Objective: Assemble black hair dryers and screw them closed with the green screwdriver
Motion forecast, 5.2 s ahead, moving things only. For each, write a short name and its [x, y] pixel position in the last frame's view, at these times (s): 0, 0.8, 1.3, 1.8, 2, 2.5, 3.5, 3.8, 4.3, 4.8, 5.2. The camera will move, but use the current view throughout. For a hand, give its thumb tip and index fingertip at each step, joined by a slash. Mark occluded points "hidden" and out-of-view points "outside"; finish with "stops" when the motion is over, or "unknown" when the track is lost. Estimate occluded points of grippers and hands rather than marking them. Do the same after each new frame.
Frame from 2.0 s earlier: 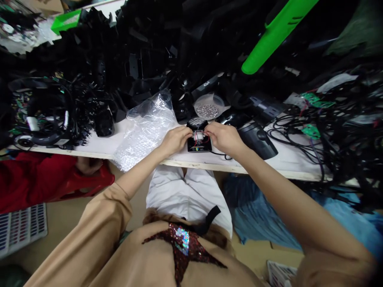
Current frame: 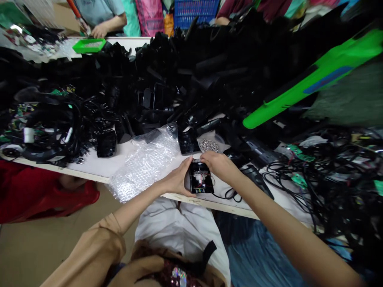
black hair dryer body with wiring and cord: [201, 179] [201, 178] [195, 182] [190, 184] [190, 185] [190, 187] [193, 185] [192, 186] [200, 181] [205, 183] [205, 181]
black hair dryer cover shell: [257, 180] [256, 185] [209, 170] [202, 174] [203, 175] stops
left hand: [196, 200]/[192, 154] [196, 202]/[189, 156] [197, 204]/[188, 156] [198, 203]/[190, 157] [198, 202]/[190, 157] [199, 198]/[192, 158] [202, 201]/[192, 158] [203, 202]/[192, 158] [200, 198]/[218, 173] [200, 185]/[217, 169] [201, 187]/[215, 171]
right hand: [203, 159]/[200, 158] [251, 192]/[268, 173] [199, 176]/[217, 157] [195, 181]/[211, 160] [195, 182]/[209, 161] [193, 183]/[207, 161] [195, 194]/[214, 167] [198, 193]/[211, 168] [199, 194]/[215, 167] [221, 189]/[216, 188] [209, 196]/[224, 179]

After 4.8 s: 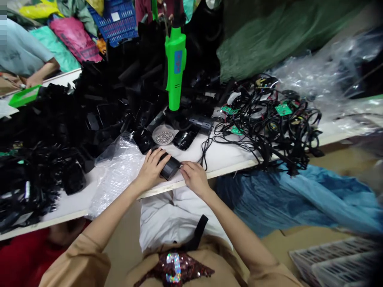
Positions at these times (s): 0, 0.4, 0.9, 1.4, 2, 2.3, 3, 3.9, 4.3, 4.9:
black hair dryer cover shell: [170, 167] [170, 166] [172, 168] [172, 168] [172, 168] [172, 167] [171, 167] [159, 169] [158, 170] [156, 172]
left hand: [166, 174]/[170, 155] [168, 176]/[170, 157] [170, 181]/[176, 156] [169, 185]/[176, 158] [169, 181]/[176, 158] [170, 179]/[176, 157] [171, 180]/[171, 157] [160, 178]/[156, 159] [167, 187]/[159, 158] [166, 189]/[160, 160]
right hand: [181, 169]/[179, 170] [174, 179]/[180, 160] [172, 181]/[178, 159] [171, 181]/[177, 160] [171, 181]/[177, 160] [172, 181]/[177, 160] [167, 177]/[172, 157] [174, 177]/[174, 157] [174, 180]/[173, 156] [173, 183]/[169, 155]

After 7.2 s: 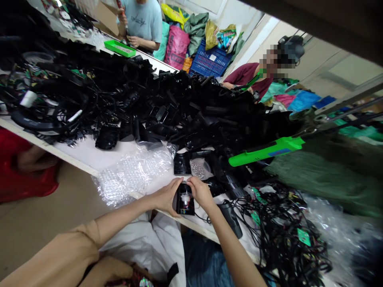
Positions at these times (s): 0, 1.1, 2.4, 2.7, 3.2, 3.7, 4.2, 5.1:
black hair dryer body with wiring and cord: [186, 199] [181, 195] [180, 193] [178, 193] [176, 192] [178, 187] [181, 184] [182, 187]
clear plastic honeycomb disc: [186, 183] hidden hidden hidden hidden [195, 182] [194, 185] [207, 182]
left hand: [180, 220]/[185, 176] [192, 188]/[195, 179] [190, 188]/[194, 184] [191, 190]/[195, 185] [190, 189]/[194, 185] [191, 188]/[193, 181] [193, 199]/[195, 181] [193, 194]/[195, 180]
right hand: [188, 181]/[186, 183] [193, 184]/[186, 181] [196, 185]/[189, 182] [197, 187]/[191, 184] [198, 185]/[192, 184] [202, 181]/[200, 187] [192, 179]/[197, 190] [193, 190]/[187, 186]

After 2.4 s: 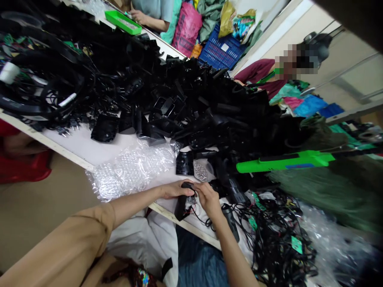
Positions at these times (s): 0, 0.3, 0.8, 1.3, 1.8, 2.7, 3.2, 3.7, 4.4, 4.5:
black hair dryer body with wiring and cord: [185, 203] [183, 201] [180, 200] [184, 196] [187, 193] [187, 196] [194, 196] [198, 206] [195, 219] [195, 219]
clear plastic honeycomb disc: hidden hidden hidden [198, 186] [197, 189] [211, 187] [219, 186] [213, 194] hidden hidden
left hand: [193, 193]/[196, 187] [194, 195]/[197, 188] [193, 193]/[196, 188] [194, 193]/[195, 184] [196, 205]/[198, 184] [195, 199]/[197, 182] [195, 188]/[195, 181] [190, 182]/[191, 179] [122, 166]/[122, 152] [123, 167]/[123, 153]
right hand: [198, 188]/[191, 184] [199, 190]/[193, 187] [200, 188]/[194, 187] [206, 185]/[202, 190] [196, 184]/[200, 195] [196, 194]/[188, 189] [225, 184]/[223, 185] [218, 194]/[215, 192] [170, 152]/[166, 147] [160, 155]/[155, 153]

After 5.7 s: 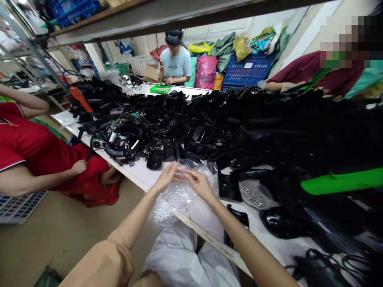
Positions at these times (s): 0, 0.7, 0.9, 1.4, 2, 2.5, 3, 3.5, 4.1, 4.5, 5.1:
black hair dryer body with wiring and cord: [238, 226] [238, 226] [238, 226] [238, 226] [252, 224] [256, 222] [250, 220] [250, 222] [244, 216] [248, 218] [266, 234]
black hair dryer cover shell: [326, 271] [326, 271] [326, 271] [326, 271] [326, 271] [326, 271] [326, 271] [326, 271] [326, 271] [337, 281] [337, 285]
clear plastic honeycomb disc: [181, 171] [195, 173] [196, 178] [204, 184] [241, 205] [238, 207] [237, 205] [236, 206] [236, 205] hidden hidden
left hand: [176, 163]/[180, 164] [177, 175]/[179, 173] [177, 173]/[178, 171] [173, 176]/[176, 170] [233, 254]/[234, 202] [231, 249]/[229, 195] [230, 249]/[229, 197] [231, 255]/[229, 197] [231, 252]/[231, 198] [234, 252]/[231, 199] [236, 253]/[233, 200]
right hand: [185, 173]/[182, 170] [197, 173]/[192, 168] [192, 179]/[192, 175] [198, 185]/[199, 186] [252, 210]/[246, 210] [244, 208]/[241, 209] [244, 208]/[240, 210] [243, 207]/[243, 210] [243, 208]/[240, 209] [324, 274]/[334, 263] outside/[353, 276]

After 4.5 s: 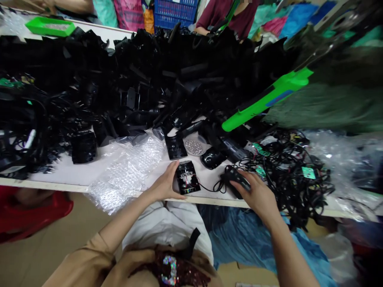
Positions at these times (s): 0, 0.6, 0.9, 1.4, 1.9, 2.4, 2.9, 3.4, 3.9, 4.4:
black hair dryer body with wiring and cord: [187, 178] [192, 179] [192, 179] [193, 182] [192, 178] [191, 177] [192, 178] [190, 178] [177, 184] [177, 184]
black hair dryer cover shell: [238, 181] [237, 180] [257, 187] [254, 186] [262, 187] [262, 187] [255, 183] [265, 183] [185, 176] [184, 175]
left hand: [186, 200]/[178, 160] [188, 199]/[179, 160] [188, 199]/[178, 160] [190, 205]/[194, 172] [200, 198]/[199, 178] [199, 194]/[197, 181] [198, 196]/[199, 179] [185, 200]/[173, 164] [187, 200]/[169, 162] [187, 201]/[170, 163]
right hand: [233, 180]/[237, 171] [237, 188]/[243, 172] [247, 194]/[264, 176] [242, 189]/[253, 177] [204, 187]/[199, 182] [205, 188]/[197, 182] [246, 186]/[259, 174] [253, 187]/[277, 173] [185, 183]/[190, 161] [183, 183]/[191, 163]

